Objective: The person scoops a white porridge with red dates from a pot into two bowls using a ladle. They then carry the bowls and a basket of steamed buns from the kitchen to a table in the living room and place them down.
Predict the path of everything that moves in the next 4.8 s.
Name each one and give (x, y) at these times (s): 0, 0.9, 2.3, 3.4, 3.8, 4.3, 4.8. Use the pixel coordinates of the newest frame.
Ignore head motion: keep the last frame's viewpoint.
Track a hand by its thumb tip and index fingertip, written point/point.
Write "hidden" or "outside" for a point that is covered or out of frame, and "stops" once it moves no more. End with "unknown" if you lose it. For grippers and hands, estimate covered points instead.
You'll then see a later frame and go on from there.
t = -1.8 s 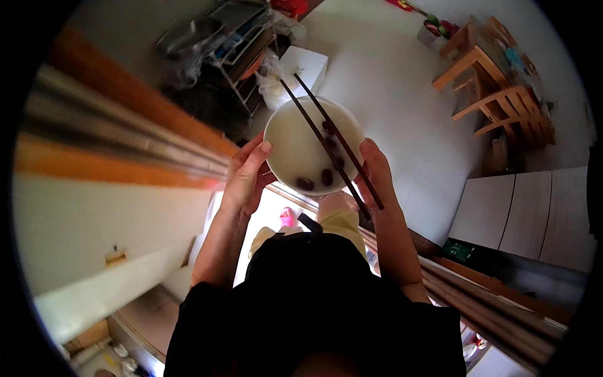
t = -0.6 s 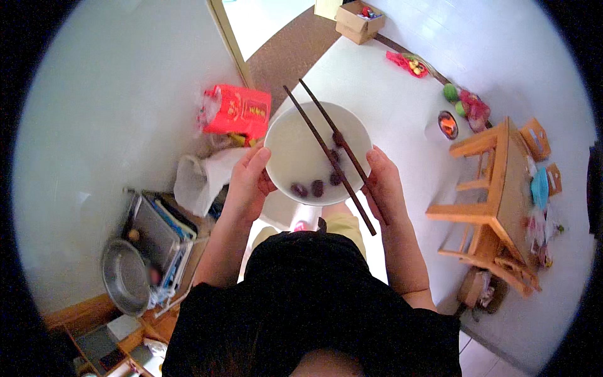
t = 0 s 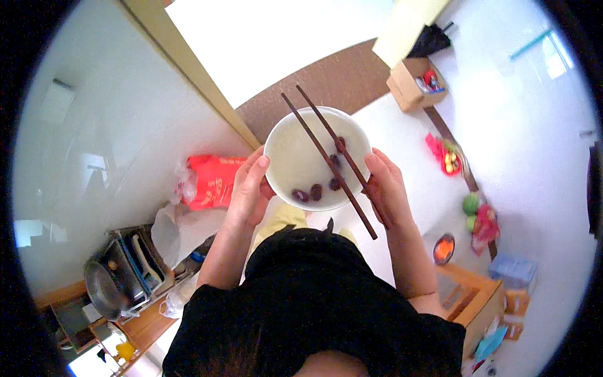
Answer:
white bowl of porridge with red dates: (318, 158) outside (133, 6) (107, 49) (109, 60) (112, 67) (110, 66)
pair of dark brown chopsticks: (336, 161) outside (135, 3) (108, 48) (109, 59) (113, 65) (111, 65)
left hand: (263, 156)/(275, 143) outside (126, 13)/(127, 17) (106, 54)/(106, 56) (107, 65)/(108, 67) (110, 71)/(112, 73) (109, 73)/(112, 77)
right hand: (368, 155)/(354, 148) outside outside/(139, 3) (108, 43)/(109, 47) (110, 55)/(110, 59) (113, 62)/(115, 64) (111, 57)/(111, 56)

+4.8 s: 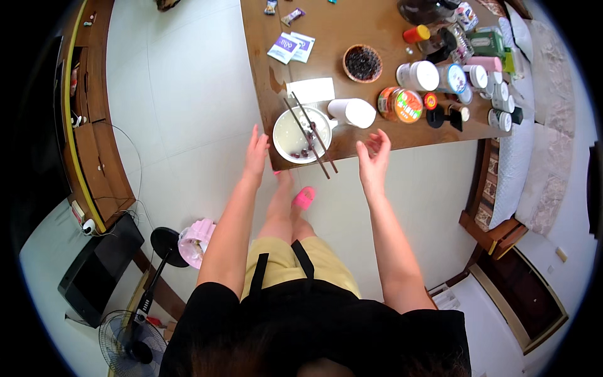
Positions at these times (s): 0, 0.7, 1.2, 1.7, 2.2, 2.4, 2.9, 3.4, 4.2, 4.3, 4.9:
tall white bottle: (351, 112) (418, 63) (399, 31) (430, 63) hidden hidden hidden hidden hidden hidden hidden
left hand: (264, 134)/(259, 126) (254, 162)/(241, 154) (282, 193)/(266, 188) (293, 291)/(283, 284) (286, 347)/(281, 343) (275, 358)/(271, 356) (248, 376)/(244, 374) outside (137, 360)/(137, 360) (129, 358)/(129, 358) (92, 334)/(94, 337)
right hand: (355, 143)/(376, 130) (429, 76)/(448, 53) (400, 35)/(412, 10) (441, 86)/(440, 73) (289, 328)/(284, 326) (246, 344)/(243, 342) outside (181, 372)/(181, 371) (125, 357)/(124, 356) (119, 355)/(118, 354) (82, 330)/(82, 329)

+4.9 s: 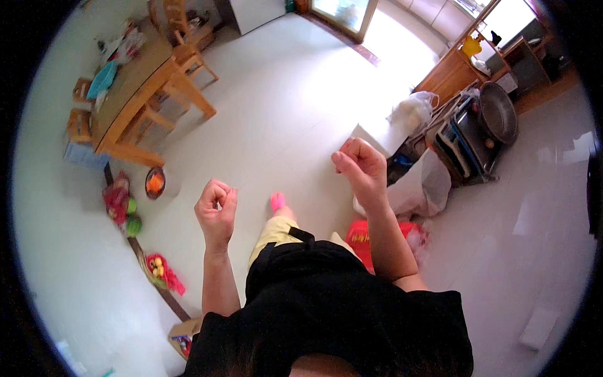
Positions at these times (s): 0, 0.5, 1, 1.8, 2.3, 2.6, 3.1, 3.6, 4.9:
left hand: (233, 191)/(223, 205) (339, 19)/(338, 13) outside outside outside outside outside outside outside
right hand: (335, 156)/(348, 166) (419, 41)/(430, 45) outside outside outside outside outside outside outside

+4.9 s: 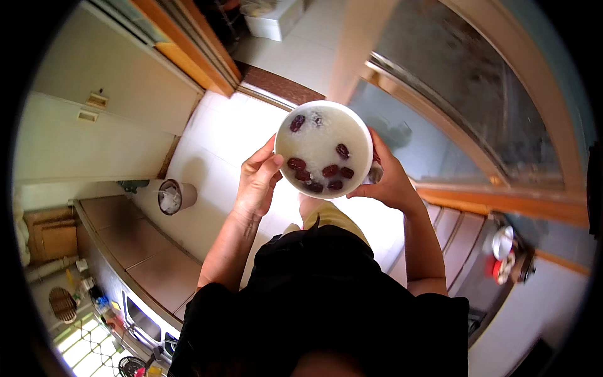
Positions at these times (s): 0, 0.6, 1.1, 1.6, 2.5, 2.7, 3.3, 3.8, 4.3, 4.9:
white bowl of porridge with red dates: (323, 150) (225, 1) outside outside outside outside outside outside outside outside
left hand: (279, 157)/(281, 135) (198, 17)/(206, 18) outside outside outside outside outside outside outside outside
right hand: (346, 197)/(361, 127) (281, 12)/(282, 22) outside outside outside outside outside outside outside outside

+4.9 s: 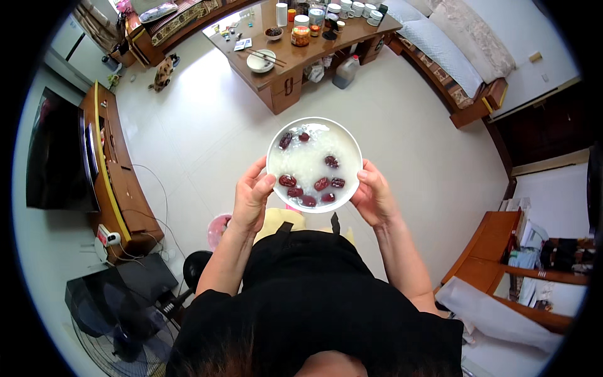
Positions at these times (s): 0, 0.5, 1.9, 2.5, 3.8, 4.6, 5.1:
white bowl of porridge with red dates: (314, 165) (322, 39) (296, 40) (296, 40) (296, 40) hidden hidden
jar with orange printed lid: (301, 36) (301, 36) (299, 25) (282, 16) (306, 45) hidden hidden
small brown bowl of dark food: (273, 33) (273, 33) (273, 33) (265, 21) (287, 49) hidden hidden
left hand: (274, 176)/(275, 154) (303, 51)/(299, 53) (296, 57)/(287, 62) (274, 39)/(264, 44) (361, 245)/(347, 245) outside outside
right hand: (360, 168)/(350, 161) (345, 39)/(339, 42) (312, 35)/(313, 40) (291, 29)/(292, 34) (286, 198)/(289, 203) outside outside

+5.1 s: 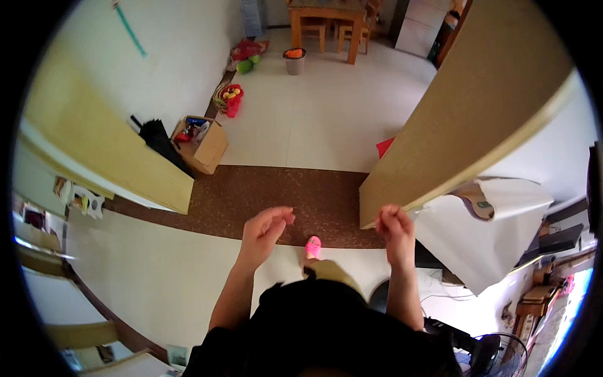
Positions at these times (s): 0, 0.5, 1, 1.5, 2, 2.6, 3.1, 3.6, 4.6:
left hand: (284, 219)/(290, 206) (295, 59)/(301, 55) (378, 29)/(384, 30) (425, 30)/(429, 31) (473, 45)/(475, 47) (501, 62)/(502, 63) (514, 67)/(515, 68) (503, 55)/(503, 55) (465, 39)/(462, 37)
right hand: (387, 213)/(382, 209) (348, 49)/(345, 49) (417, 49)/(415, 49) (452, 39)/(450, 39) (490, 60)/(488, 59) (512, 70)/(511, 70) (523, 77)/(522, 77) (514, 63)/(514, 64) (476, 37)/(475, 38)

